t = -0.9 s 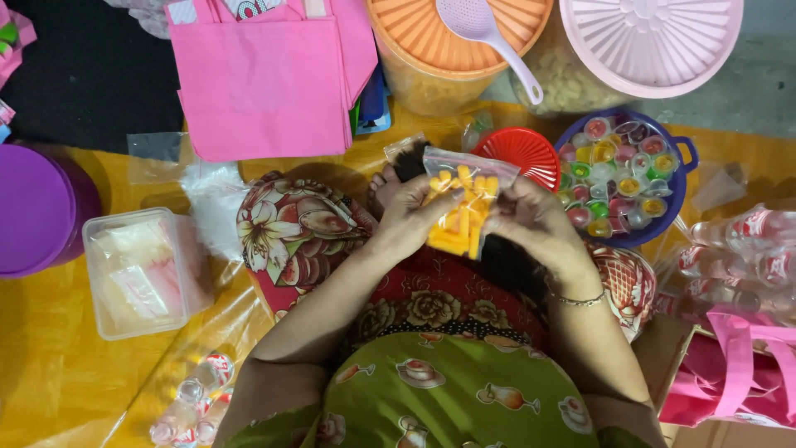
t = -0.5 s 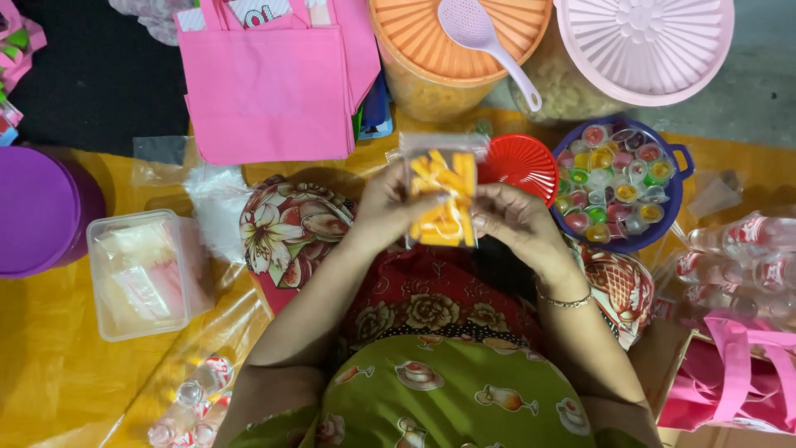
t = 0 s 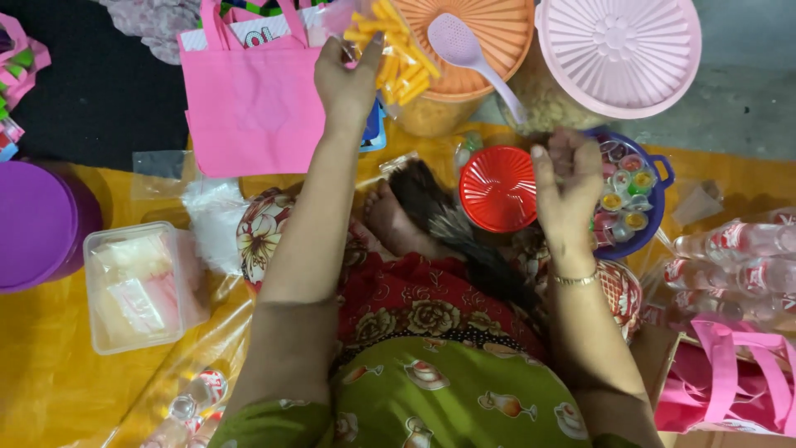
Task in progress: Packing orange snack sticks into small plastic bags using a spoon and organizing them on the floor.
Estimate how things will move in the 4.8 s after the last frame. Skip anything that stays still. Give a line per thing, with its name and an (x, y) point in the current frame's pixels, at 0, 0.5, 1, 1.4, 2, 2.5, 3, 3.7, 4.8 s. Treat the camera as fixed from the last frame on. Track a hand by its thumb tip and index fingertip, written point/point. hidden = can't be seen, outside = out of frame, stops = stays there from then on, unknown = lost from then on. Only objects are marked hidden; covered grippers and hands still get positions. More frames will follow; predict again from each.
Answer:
small plastic bag of orange snack sticks: (391, 50) (401, 44) (414, 55) stops
small empty clear plastic bag: hidden hidden hidden hidden (138, 307) (142, 300) (142, 301) (133, 306) (380, 206)
left hand: (377, 38)/(353, 64) (399, 48)/(342, 31) (325, 169)/(329, 189) (201, 231)/(199, 235) (173, 261)/(171, 272) (163, 305)/(170, 315) (168, 315)/(171, 311) (166, 297)/(154, 324) (391, 190)/(372, 183)
right hand: (538, 149)/(554, 133) (495, 113)/(525, 80) (485, 103)/(495, 81) (473, 156)/(496, 136) (476, 190)/(488, 182) (479, 190)/(487, 183) (479, 194)/(481, 191) (486, 195)/(488, 191) (387, 237)/(387, 206)

